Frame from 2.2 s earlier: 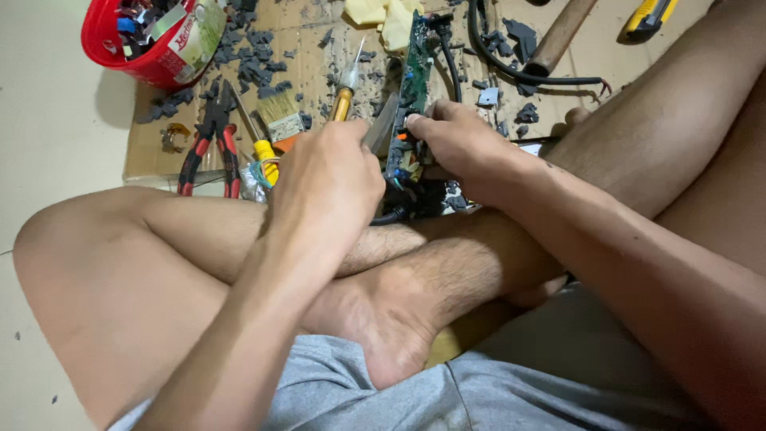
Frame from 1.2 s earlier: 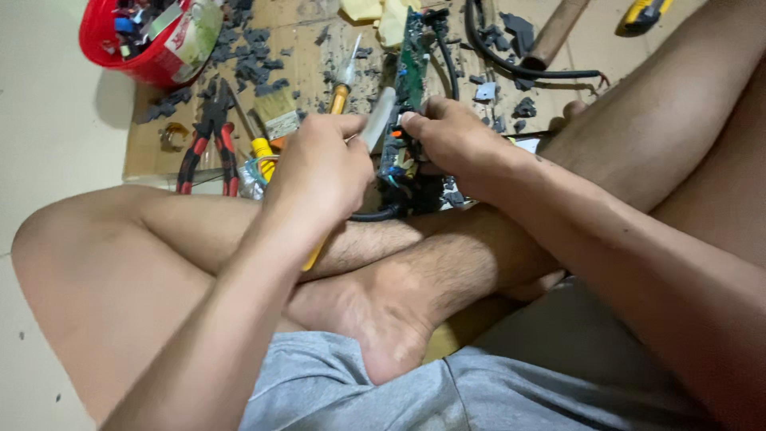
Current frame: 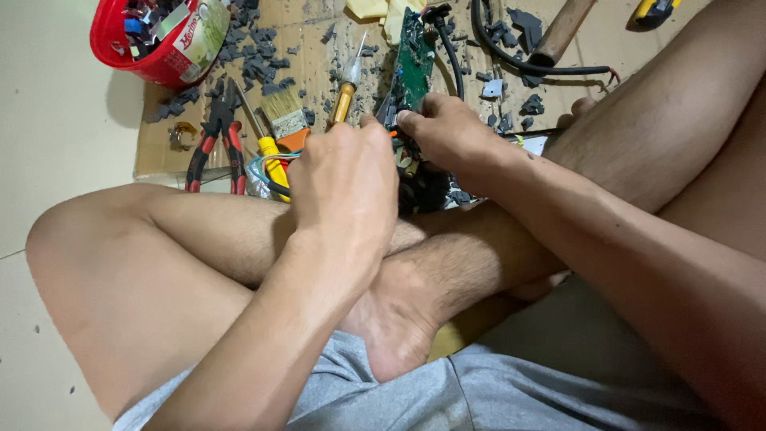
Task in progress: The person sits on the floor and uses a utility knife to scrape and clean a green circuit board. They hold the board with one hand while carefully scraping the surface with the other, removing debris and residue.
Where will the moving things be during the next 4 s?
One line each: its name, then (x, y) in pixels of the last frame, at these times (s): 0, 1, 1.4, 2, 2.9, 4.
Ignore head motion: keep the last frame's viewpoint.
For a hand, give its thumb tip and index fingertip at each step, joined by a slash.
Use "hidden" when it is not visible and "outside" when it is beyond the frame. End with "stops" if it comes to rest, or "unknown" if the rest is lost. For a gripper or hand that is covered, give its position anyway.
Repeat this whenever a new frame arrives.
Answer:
yellow-handled knife: (383, 117) (363, 132) (381, 121) (327, 169) (373, 131) (381, 124)
left hand: (363, 155)/(362, 125) (346, 146)/(363, 144) (354, 157)/(364, 151) (343, 137)/(353, 124) (344, 174)/(356, 165) (358, 164)/(356, 138)

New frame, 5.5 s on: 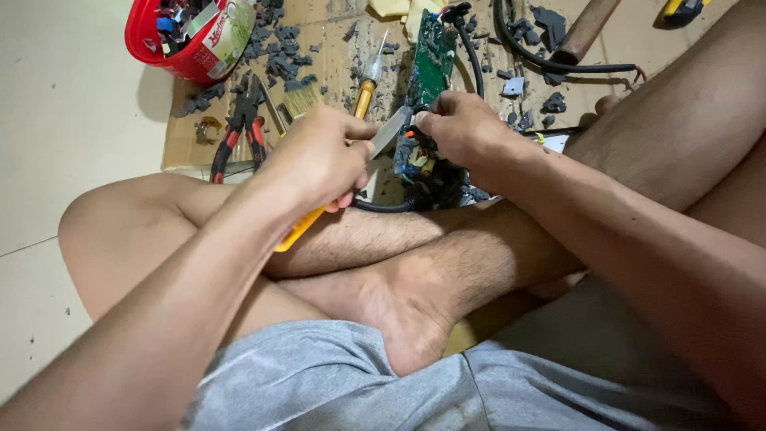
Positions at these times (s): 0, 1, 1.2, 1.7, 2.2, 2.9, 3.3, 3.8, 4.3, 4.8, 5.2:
yellow-handled knife: (345, 176) (337, 171) (335, 174) (387, 129) (351, 184) (358, 210) (360, 196) (376, 142) (384, 145) (384, 142) (388, 138)
left hand: (365, 149)/(382, 140) (364, 144)/(372, 130) (357, 147)/(370, 135) (377, 142)/(391, 135) (373, 138)/(366, 127) (386, 162)/(389, 146) (379, 157)/(392, 147) (362, 154)/(376, 155) (358, 170)/(370, 172) (349, 178)/(358, 173) (360, 176)/(364, 167)
right hand: (422, 118)/(426, 126) (420, 120)/(425, 129) (426, 116)/(426, 126) (419, 117)/(424, 124) (400, 103)/(425, 115) (423, 103)/(426, 126) (453, 85)/(436, 112) (407, 132)/(416, 131) (411, 119)/(417, 125) (411, 119)/(422, 120) (409, 118)/(411, 134)

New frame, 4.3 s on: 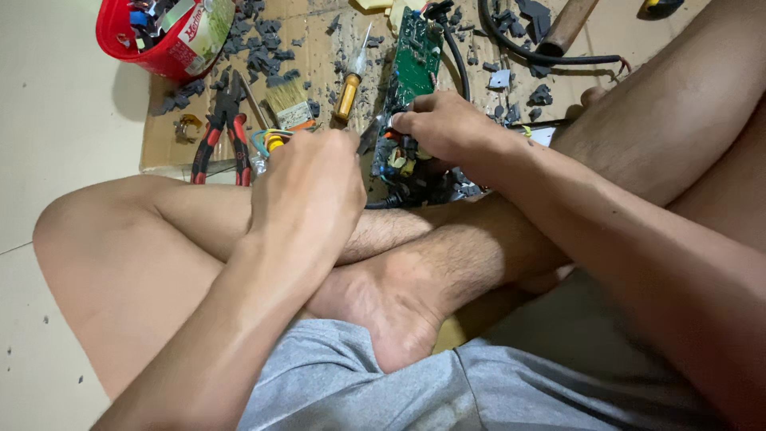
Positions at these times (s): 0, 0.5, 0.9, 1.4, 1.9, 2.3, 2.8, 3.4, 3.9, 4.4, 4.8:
yellow-handled knife: (365, 140) (365, 137) (370, 133) (359, 141) (357, 148) (365, 140) (335, 187) (369, 135) (317, 180) (356, 137) (364, 144)
left hand: (339, 166)/(352, 169) (330, 175)/(340, 170) (342, 173)/(346, 163) (347, 163)/(356, 157) (341, 161)/(350, 172) (338, 172)/(350, 167) (353, 155)/(364, 144) (346, 172)/(352, 162) (345, 154)/(356, 145) (344, 148)/(357, 162) (343, 165)/(351, 173)

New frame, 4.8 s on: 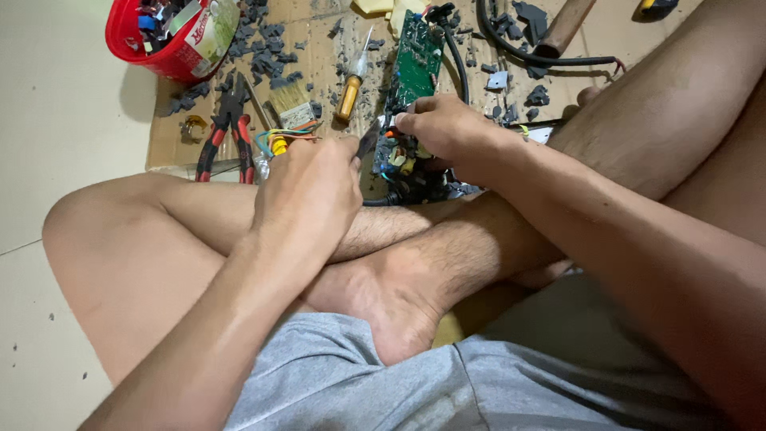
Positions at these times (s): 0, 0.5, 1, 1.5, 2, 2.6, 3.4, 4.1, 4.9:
yellow-handled knife: (365, 144) (368, 144) (368, 139) (372, 137) (327, 181) (363, 145) (371, 140) (370, 139) (324, 198)
left hand: (345, 164)/(353, 173) (345, 173)/(354, 171) (354, 157)/(362, 158) (347, 167)/(357, 159) (353, 151)/(361, 142) (343, 168)/(350, 171) (346, 181)/(347, 149) (344, 183)/(347, 144) (348, 167)/(362, 153)

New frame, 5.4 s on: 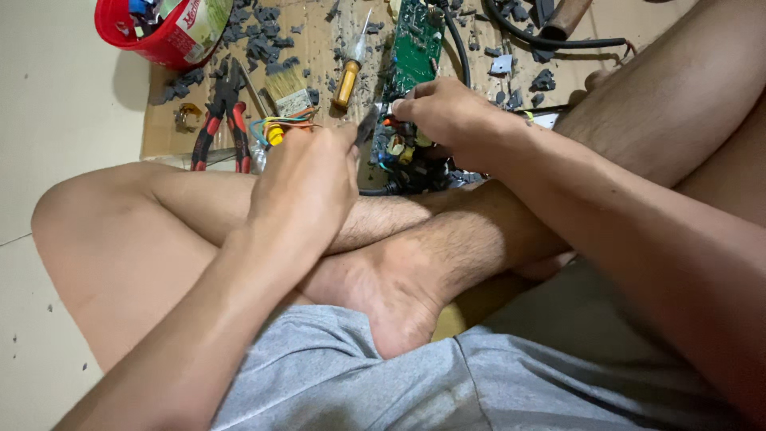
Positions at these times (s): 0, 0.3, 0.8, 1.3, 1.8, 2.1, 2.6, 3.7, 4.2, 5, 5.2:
yellow-handled knife: (363, 129) (368, 126) (369, 125) (347, 148) (371, 126) (326, 178) (353, 137) (366, 129) (370, 129) (333, 175) (323, 173)
left hand: (346, 155)/(348, 158) (331, 170)/(344, 155) (349, 163)/(358, 163) (345, 150)/(362, 140) (358, 155)/(360, 152) (350, 143)/(362, 131) (344, 148)/(362, 142) (348, 156)/(350, 153) (342, 164)/(355, 158) (344, 129)/(369, 121) (332, 125)/(347, 116)
right hand: (393, 101)/(402, 120) (393, 101)/(406, 108) (395, 100)/(400, 120) (395, 101)/(402, 117) (396, 98)/(403, 115) (403, 96)/(402, 114) (394, 97)/(402, 108) (394, 100)/(401, 121) (393, 99)/(402, 116) (409, 84)/(409, 97) (428, 79)/(438, 83)

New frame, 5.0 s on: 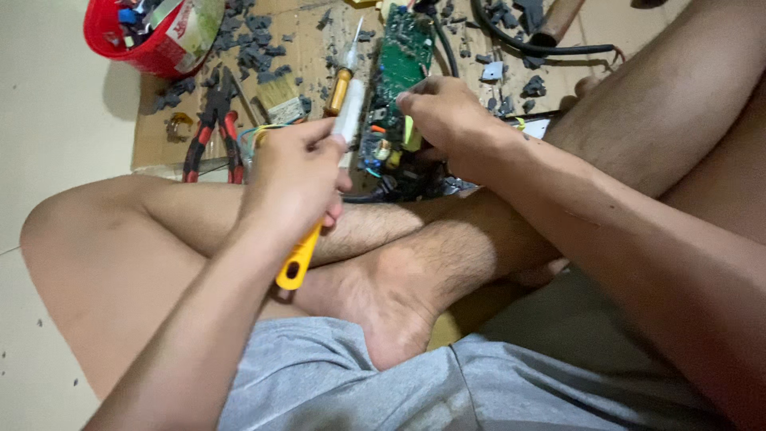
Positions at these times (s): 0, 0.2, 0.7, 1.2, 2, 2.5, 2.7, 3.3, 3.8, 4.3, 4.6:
yellow-handled knife: (326, 186) (316, 183) (281, 85) (316, 99) stops
green circuit board: (395, 96) (397, 98) (392, 101) (390, 98) (419, 103) (412, 105) stops
amber-handled screwdriver: (346, 67) (346, 67) (346, 67) (346, 67) (337, 54) (355, 131) (370, 133) (390, 133) (376, 129) (377, 119) (375, 125)
left hand: (336, 140)/(361, 130) (324, 136)/(339, 126) (296, 89)/(267, 59) (319, 132)/(319, 125) (341, 68)/(334, 74) (356, 124)/(348, 140) (366, 136)/(370, 140) (378, 146)/(387, 127) (365, 140)/(365, 139) (376, 142)/(375, 141) (375, 134)/(371, 136)
right hand: (401, 93)/(401, 105) (419, 88)/(430, 92) (399, 129)/(399, 115) (405, 147)/(385, 116) (401, 112)/(415, 114) (435, 110)/(415, 50) (432, 129)/(403, 62) (423, 129)/(396, 60) stops

